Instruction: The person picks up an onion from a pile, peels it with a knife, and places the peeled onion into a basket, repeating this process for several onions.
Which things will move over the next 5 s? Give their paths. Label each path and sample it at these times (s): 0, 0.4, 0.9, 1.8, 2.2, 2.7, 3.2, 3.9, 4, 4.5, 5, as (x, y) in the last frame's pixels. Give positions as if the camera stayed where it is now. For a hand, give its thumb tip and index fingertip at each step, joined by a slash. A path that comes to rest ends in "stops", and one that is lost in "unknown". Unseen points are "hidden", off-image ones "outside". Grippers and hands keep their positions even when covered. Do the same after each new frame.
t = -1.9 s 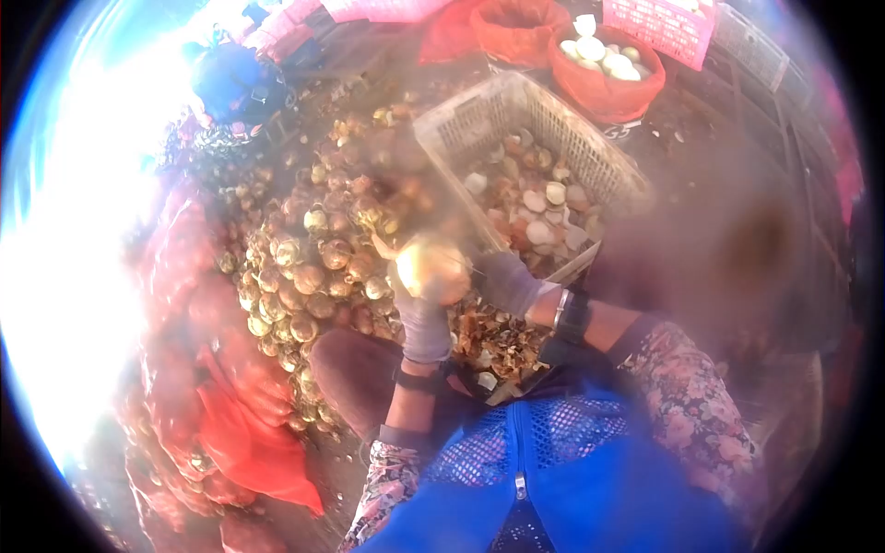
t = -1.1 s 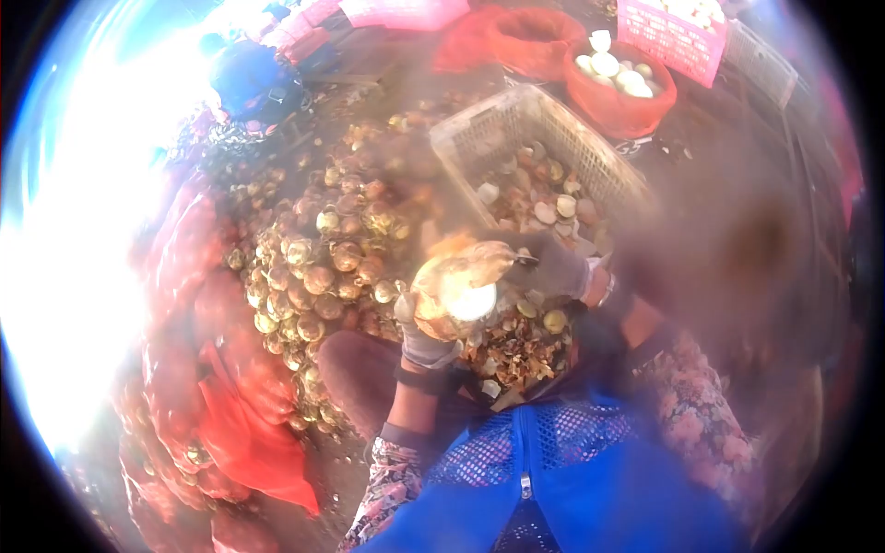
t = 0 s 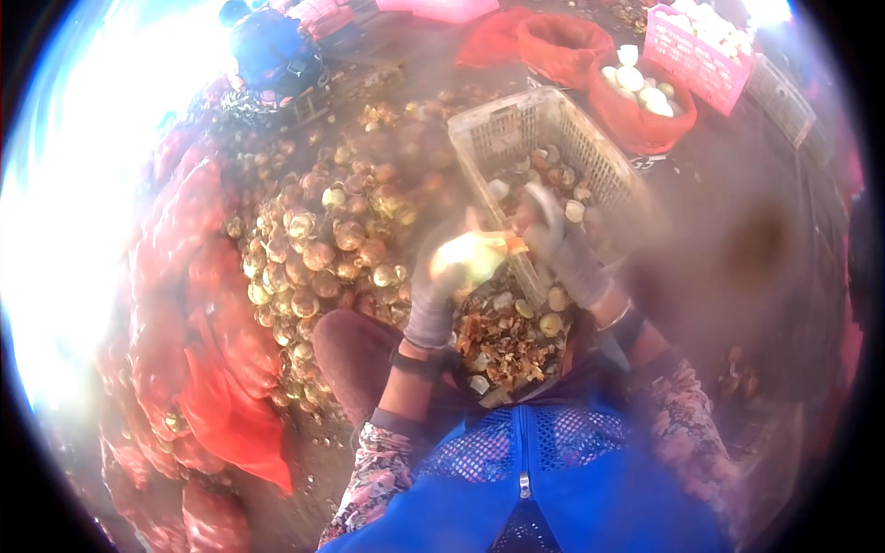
large yellow onion: (466, 260) (464, 276) (472, 274) (470, 257) (459, 256) (422, 251) (422, 247) (466, 255) stops
curved peeling knife: (548, 214) (585, 197) (565, 215) (557, 227) (569, 212) (578, 203) (545, 229) (503, 262) (508, 254) (535, 209) (525, 211)
left hand: (463, 269)/(460, 225) (453, 294)/(450, 217) (465, 289)/(442, 220) (481, 258)/(488, 239) (477, 263)/(475, 235) (473, 259)/(434, 227) (451, 250)/(427, 223) (471, 260)/(450, 230) (481, 262)/(447, 232) (459, 260)/(453, 231) (486, 257)/(477, 231)
right hand: (514, 242)/(508, 213) (559, 206)/(544, 208) (525, 243)/(513, 237) (524, 234)/(521, 214) (538, 214)/(533, 224) (538, 217)/(517, 206) (547, 222)/(543, 192) (500, 256)/(496, 230) (496, 257)/(490, 236) (517, 247)/(505, 219) (501, 241)/(493, 211)

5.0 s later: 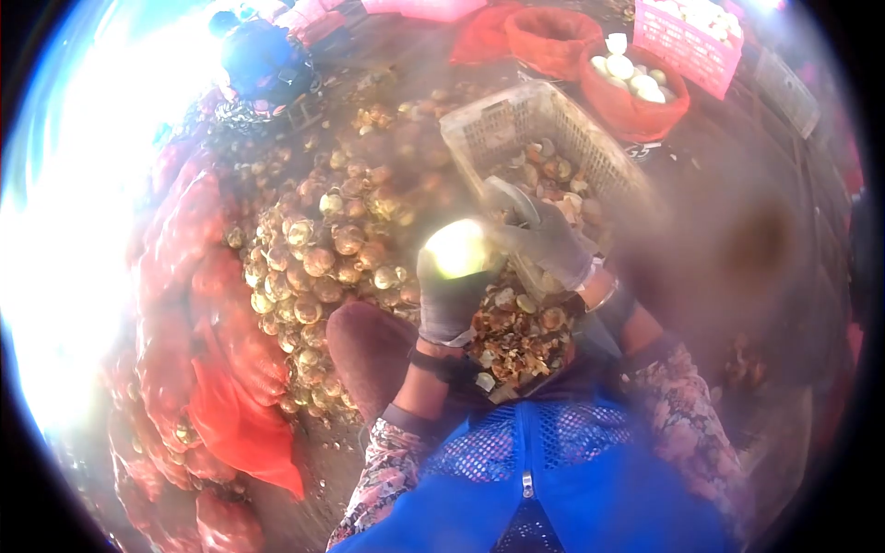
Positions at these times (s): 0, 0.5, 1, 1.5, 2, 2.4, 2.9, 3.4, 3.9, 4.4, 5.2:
large yellow onion: (460, 249) (434, 245) (499, 251) outside hidden hidden hidden hidden hidden hidden hidden
yellow onion: hidden hidden hidden hidden hidden (431, 242) (426, 260) (421, 237) (431, 249) (423, 251) (454, 263)
curved peeling knife: (517, 206) (514, 166) (509, 129) (504, 97) (460, 254) (425, 231) (437, 244) (439, 208) (503, 211) (479, 255) (489, 264)
left hand: (481, 254)/(471, 229) (439, 248)/(448, 219) (482, 264)/(474, 235) (397, 261)/(403, 241) (287, 276)/(308, 251) (298, 269)/(316, 254) (321, 257)/(333, 247) (449, 258)/(398, 210) (443, 260)/(450, 228) (454, 258)/(404, 225) (478, 276)/(436, 236)
right hand: (494, 238)/(485, 207) (521, 247)/(512, 210) (529, 234)/(503, 248) (539, 138)/(524, 144) (450, 266)/(456, 254) (428, 245)/(430, 224) (425, 250)/(436, 252) (442, 217)/(432, 240) (485, 231)/(475, 212) (472, 269)/(454, 234) (493, 276)/(477, 267)

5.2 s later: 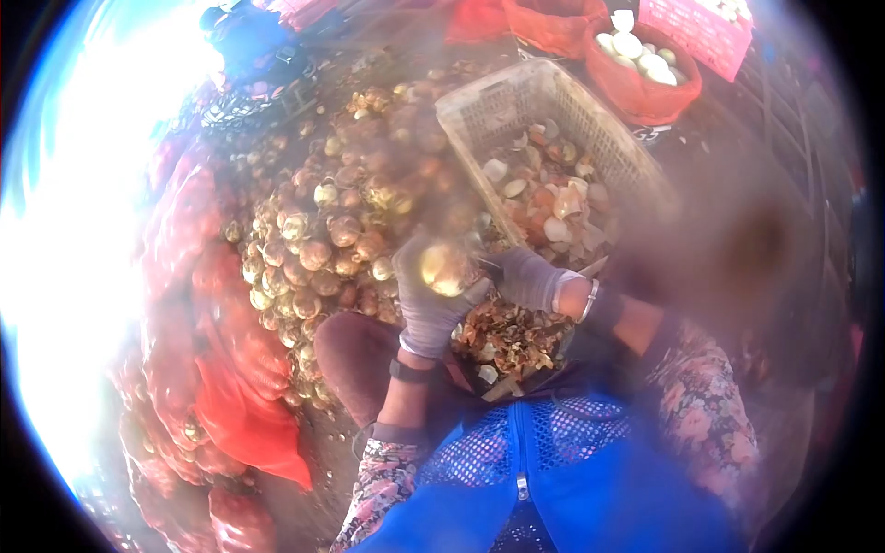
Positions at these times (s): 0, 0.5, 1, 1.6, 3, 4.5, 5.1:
yellow onion: (448, 267) (445, 277) (445, 290) (449, 281) (438, 264) (502, 301) (459, 254)
curved peeling knife: (487, 264) (479, 262) (471, 259) (505, 253) (482, 266) (521, 173) (507, 214)
left hand: (475, 279)/(428, 238) (474, 278)/(434, 253) (417, 281)/(453, 241) (428, 263)/(455, 240) (448, 269)/(440, 247) (473, 305)/(509, 271) (481, 284)/(439, 229)
right hand: (492, 277)/(474, 266) (486, 273)/(458, 247) (477, 276)/(443, 250) (479, 267)/(470, 246) (506, 250)/(474, 224) (516, 196)/(513, 189) (491, 256)/(477, 227)

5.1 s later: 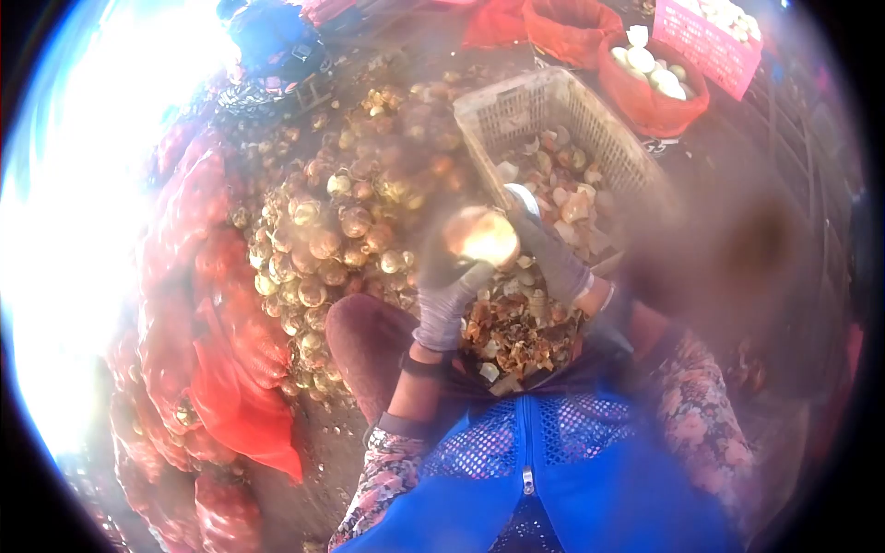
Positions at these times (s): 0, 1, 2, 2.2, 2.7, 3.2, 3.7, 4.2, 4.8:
yellow onion: (480, 238) (475, 262) (476, 258) (485, 247) (497, 277) (474, 259) (459, 259) (465, 243) (465, 261)
curved peeling knife: (526, 205) hidden (534, 218) (549, 213) (541, 199) (494, 260) (522, 217) (547, 199) (578, 182)
left hand: (500, 266)/(461, 213) (506, 277)/(451, 233) (483, 286)/(476, 235) (480, 262)/(480, 234) (512, 280)/(504, 248) (494, 263)/(464, 237) (488, 259)/(454, 229) (479, 250)/(474, 223) (444, 248)/(470, 225)
right hand: (508, 244)/(495, 216) (485, 275)/(478, 264) (510, 234)/(502, 233) (517, 226)/(512, 212) (517, 232)/(508, 201) (507, 261)/(489, 224) (505, 254)/(496, 245) (518, 219)/(507, 205) (564, 196)/(547, 194)

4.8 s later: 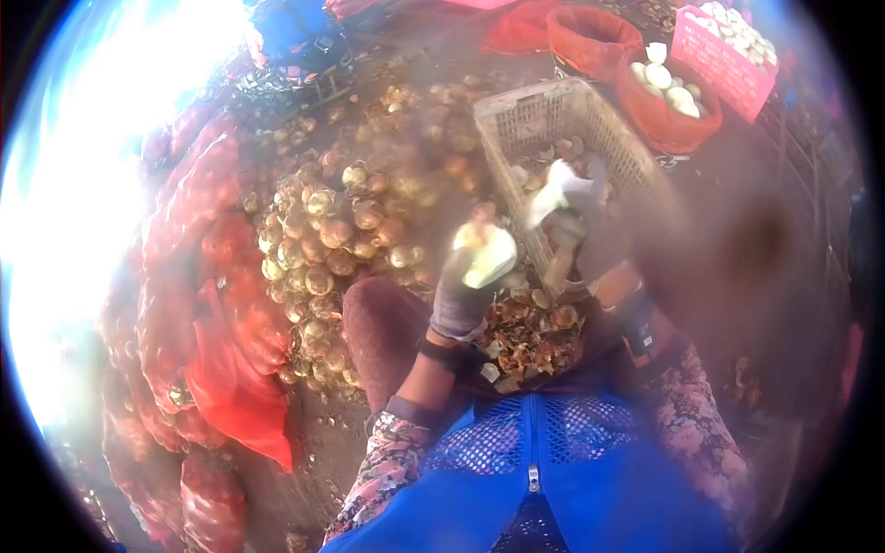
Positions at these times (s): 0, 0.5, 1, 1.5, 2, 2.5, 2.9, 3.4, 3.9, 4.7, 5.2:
yellow onion: (484, 253) (494, 252) (507, 265) (502, 263) (481, 253) (443, 242) (502, 252) outside hidden hidden hidden
curved peeling knife: (595, 187) (529, 244) (534, 263) (532, 244) (557, 221) (540, 223) (525, 224) (619, 9) hidden hidden hidden
left hand: (465, 238)/(490, 219) (516, 262)/(487, 221) (526, 280)/(503, 241) (526, 268)/(499, 229) (484, 255)/(483, 227) (440, 239)/(449, 220) (516, 270)/(487, 221) (465, 255)/(452, 225) (269, 308)/(261, 294) (406, 300)/(406, 296) (441, 280)/(442, 269)
right hand: (581, 198)/(564, 195) (517, 261)/(506, 218) (531, 273)/(517, 246) (522, 251)/(516, 239) (552, 240)/(544, 237) (557, 214)/(556, 198) (519, 234)/(504, 222) (597, 119)/(574, 124) (515, 237)/(505, 245) (476, 228)/(477, 229) (474, 226)/(471, 230)

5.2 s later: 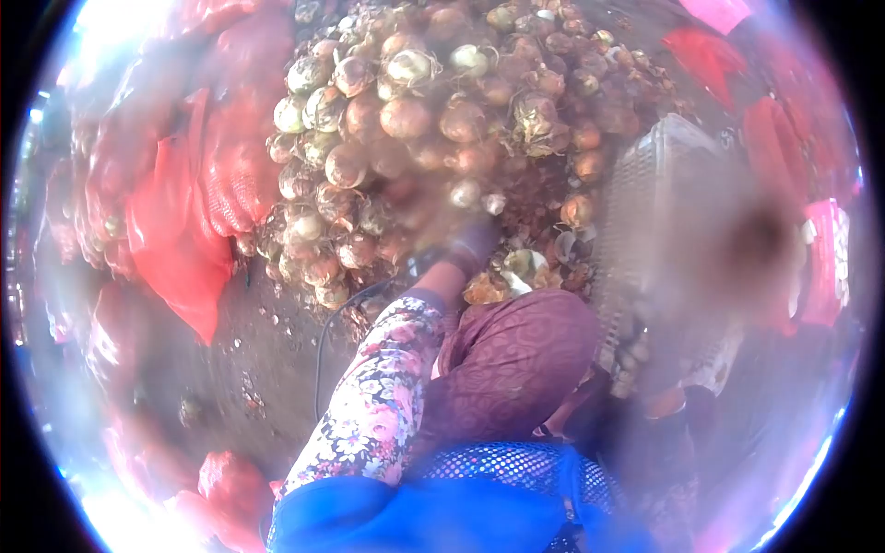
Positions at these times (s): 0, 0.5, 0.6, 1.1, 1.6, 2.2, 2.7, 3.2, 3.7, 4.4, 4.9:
reddish-brown onion: hidden (471, 240) (493, 220) (704, 308) (680, 312) (667, 324) (665, 335) (688, 377) (648, 376) (662, 314) (667, 325)
curved peeling knife: hidden (690, 294) (701, 300) (692, 337) (682, 346) (655, 329) (646, 317) (672, 342) (678, 353) (682, 350) (686, 347)
left hand: (486, 242)/(492, 230) (451, 224)/(470, 222) (492, 208)/(507, 201) (696, 354)/(711, 275) (677, 343)/(690, 276) (673, 352)/(678, 292) (673, 356)/(673, 310) (707, 382)/(686, 367) (682, 353)/(678, 350) (667, 315)/(678, 289) (675, 350)/(677, 291)
right hand: (645, 306)/(622, 288) (674, 316)/(650, 294) (685, 323)/(665, 294) (677, 338)/(704, 304) (665, 351)/(692, 318) (647, 334)/(663, 301) (640, 325)/(652, 295) (661, 369)/(651, 335) (691, 354)/(679, 346) (703, 342)/(678, 327) (679, 354)/(687, 325)

